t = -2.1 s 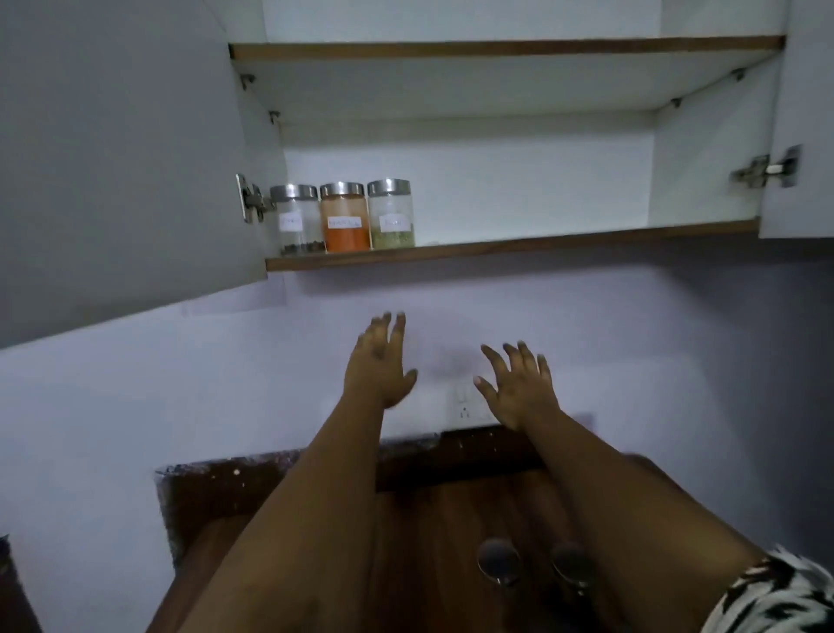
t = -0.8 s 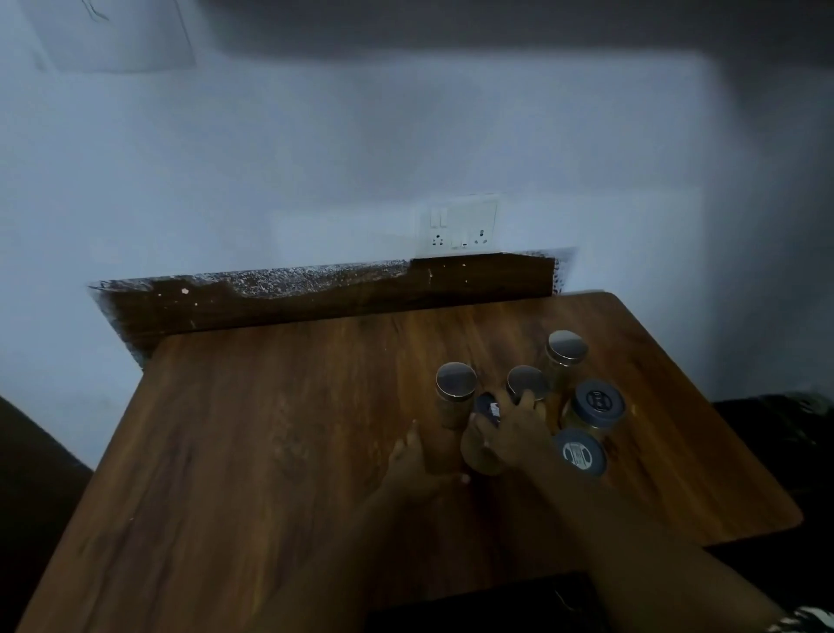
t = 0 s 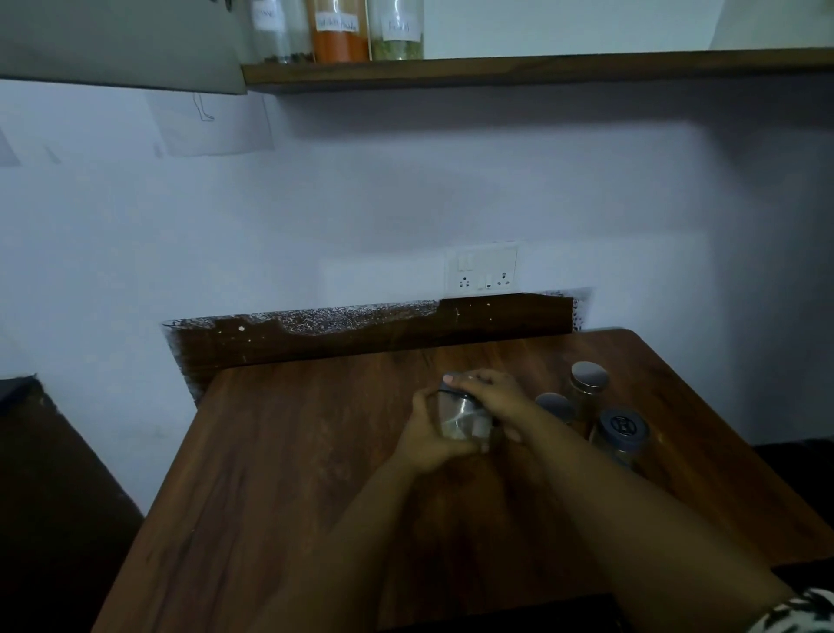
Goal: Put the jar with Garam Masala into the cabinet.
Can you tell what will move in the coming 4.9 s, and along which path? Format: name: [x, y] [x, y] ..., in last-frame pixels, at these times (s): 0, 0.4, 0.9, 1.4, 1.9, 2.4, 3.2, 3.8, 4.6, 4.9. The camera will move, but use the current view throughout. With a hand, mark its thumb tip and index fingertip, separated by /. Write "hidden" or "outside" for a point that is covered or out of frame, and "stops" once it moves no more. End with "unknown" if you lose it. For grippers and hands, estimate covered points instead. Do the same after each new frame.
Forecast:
grey-lidded Garam Masala jar: [464, 415] [453, 411] [453, 392] [454, 380] [461, 302] [516, 91] [471, 18] [455, 20] stops
left hand: [484, 449]/[443, 392] [465, 434]/[419, 375] [447, 412]/[433, 374] [457, 407]/[436, 363] [459, 332]/[438, 311] [504, 142]/[467, 85] [436, 63]/[412, 72] stops
right hand: [442, 380]/[452, 386] [432, 374]/[441, 388] [463, 331]/[436, 363] [473, 317]/[435, 353] [463, 343]/[466, 289] [519, 158]/[524, 67] [471, 61]/[481, 17] [457, 55]/[473, 18] [462, 55]/[501, 22] [493, 45]/[498, 73]

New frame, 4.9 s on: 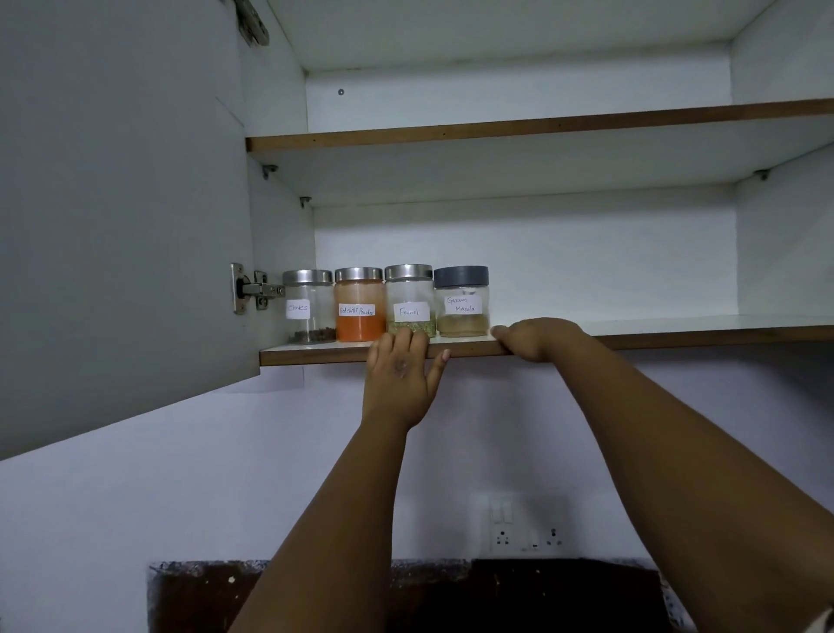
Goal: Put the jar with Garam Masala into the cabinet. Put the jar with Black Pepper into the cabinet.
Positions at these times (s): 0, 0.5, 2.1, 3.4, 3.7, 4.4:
grey-lidded Black Pepper jar: hidden hidden outside outside outside [589, 551]
left hand: [440, 350]/[423, 350] [443, 429]/[418, 383] outside unknown
right hand: [497, 324]/[508, 340] [537, 442]/[548, 406] outside outside outside [619, 490]/[586, 483]

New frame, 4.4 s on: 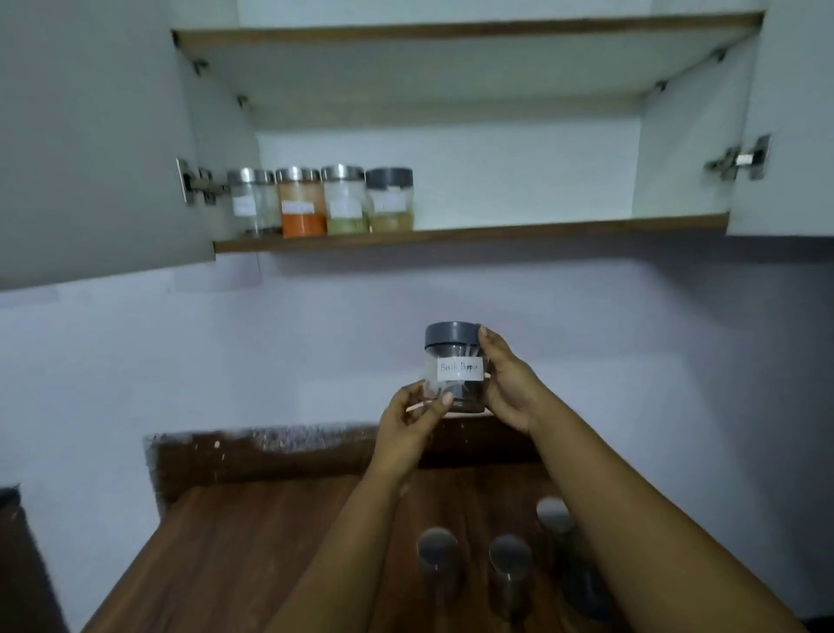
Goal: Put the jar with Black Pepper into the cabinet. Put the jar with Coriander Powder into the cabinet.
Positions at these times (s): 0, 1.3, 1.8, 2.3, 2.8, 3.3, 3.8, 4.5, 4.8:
grey-lidded Black Pepper jar: [455, 367] [442, 204] stops
grey-lidded Coriander Powder jar: [586, 599] [586, 599] [586, 599] [586, 599] [586, 599] [586, 599] [586, 599] [578, 562] [560, 480]
left hand: [457, 397]/[439, 383] [395, 227]/[392, 238] [395, 227]/[390, 239] [395, 227]/[390, 240] [395, 228]/[391, 239] [419, 254]/[393, 241] [510, 508]/[472, 468] [597, 601]/[529, 519] [588, 509]/[529, 461]
right hand: [479, 329]/[465, 332] [443, 170]/[452, 189] [441, 171]/[457, 184] [443, 175]/[450, 190] [440, 177]/[473, 176] [471, 266]/[484, 239] [569, 490]/[586, 482] [571, 561]/[563, 515] [548, 450]/[557, 441]

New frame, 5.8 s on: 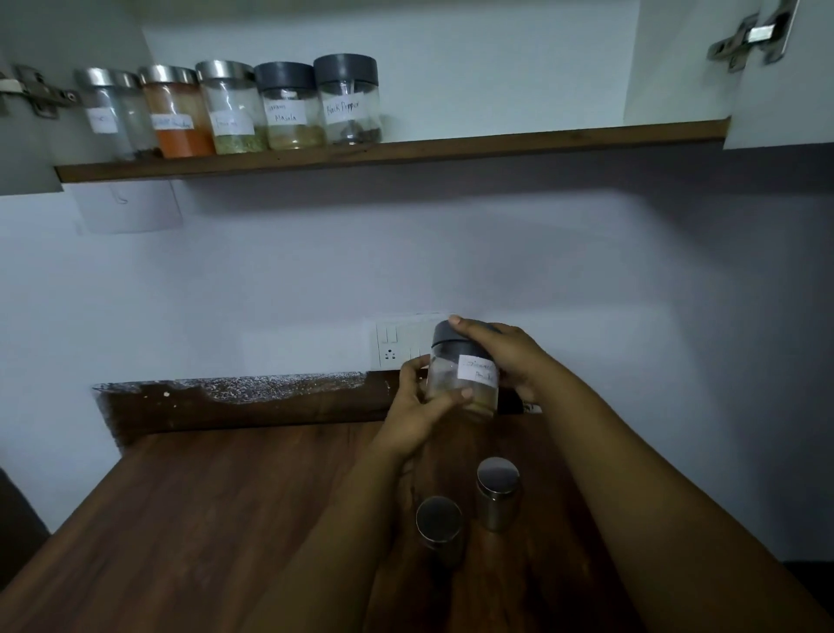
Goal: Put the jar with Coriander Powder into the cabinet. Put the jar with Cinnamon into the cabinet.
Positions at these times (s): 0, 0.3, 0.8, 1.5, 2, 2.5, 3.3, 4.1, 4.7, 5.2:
grey-lidded Coriander Powder jar: [464, 372] [461, 357] [458, 311] [423, 125] [396, 73] [419, 100] [418, 107] [411, 105] stops
left hand: [477, 398]/[440, 360] [466, 385]/[444, 348] [471, 337]/[432, 299] [427, 163]/[385, 103] [402, 104]/[358, 46] [342, 124]/[341, 141] [346, 136]/[345, 145] [348, 143]/[342, 153] [369, 199]/[336, 161] [408, 453]/[375, 421]
right hand: [448, 322]/[454, 338] [451, 303]/[447, 321] [467, 254]/[447, 279] [432, 43]/[416, 89] outside/[386, 38] [415, 19]/[431, 57] [419, 40]/[432, 76] [429, 37]/[457, 43] [459, 192]/[481, 158] [467, 417]/[486, 393]

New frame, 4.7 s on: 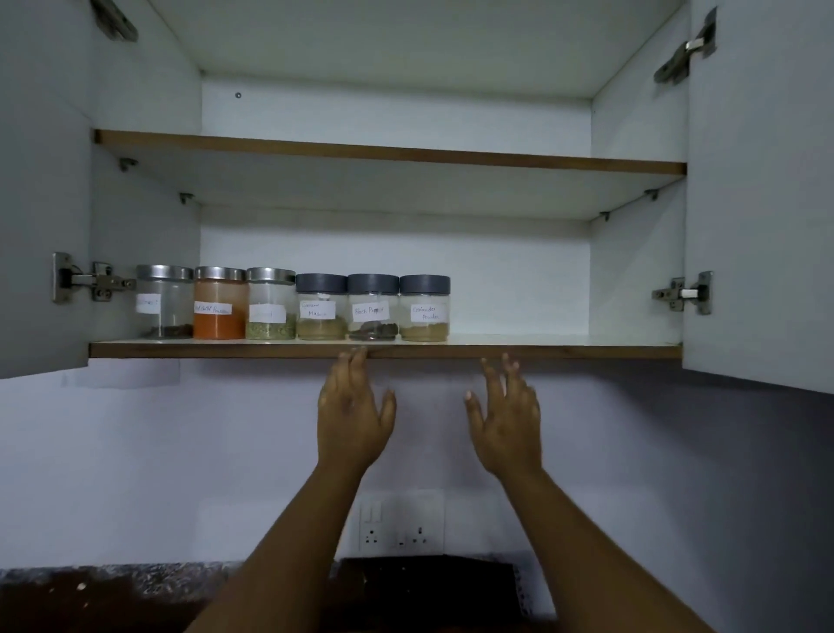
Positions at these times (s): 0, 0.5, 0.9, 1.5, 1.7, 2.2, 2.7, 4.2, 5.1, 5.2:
steel-lidded Cinnamon jar: outside outside outside outside outside outside outside [315, 516] [313, 499] [319, 491]
left hand: [386, 390]/[360, 354] outside outside outside outside outside outside [278, 544]/[288, 506] [285, 534]/[286, 484] [293, 540]/[290, 478]
right hand: [471, 391]/[487, 360] outside/[492, 605] outside outside outside outside [248, 618]/[286, 624] [343, 464]/[321, 485] [350, 479]/[327, 485] [354, 474]/[333, 478]

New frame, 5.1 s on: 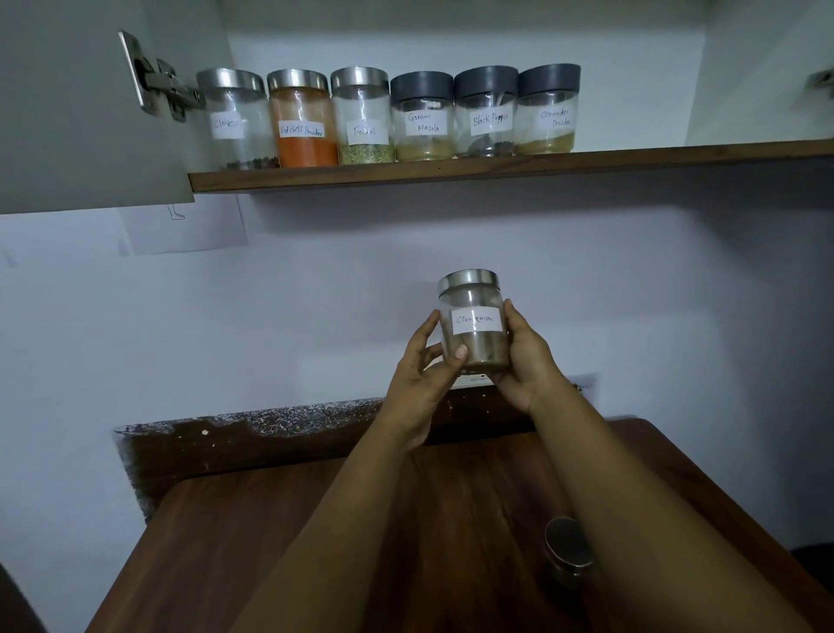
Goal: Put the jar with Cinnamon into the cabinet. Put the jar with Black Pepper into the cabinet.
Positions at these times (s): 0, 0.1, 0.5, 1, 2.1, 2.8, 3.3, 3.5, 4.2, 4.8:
steel-lidded Cinnamon jar: [474, 321] [479, 314] [504, 279] [588, 185] [616, 108] [604, 112] [623, 104] [623, 104] hidden hidden
left hand: [475, 347]/[447, 309] [482, 352]/[448, 304] [506, 318]/[470, 266] [596, 229]/[550, 171] [567, 150]/[558, 162] [568, 152]/[556, 163] [578, 160]/[562, 161] [586, 189]/[565, 156] [562, 522]/[520, 508] [560, 581]/[501, 553]
right hand: [503, 302]/[472, 313] [508, 296]/[478, 306] [536, 262]/[502, 272] [624, 172]/[582, 180] [628, 70]/[617, 86] [618, 74]/[617, 83] [637, 122]/[658, 112] [644, 179]/[664, 142] [621, 496]/[620, 468] [556, 549]/[548, 504]

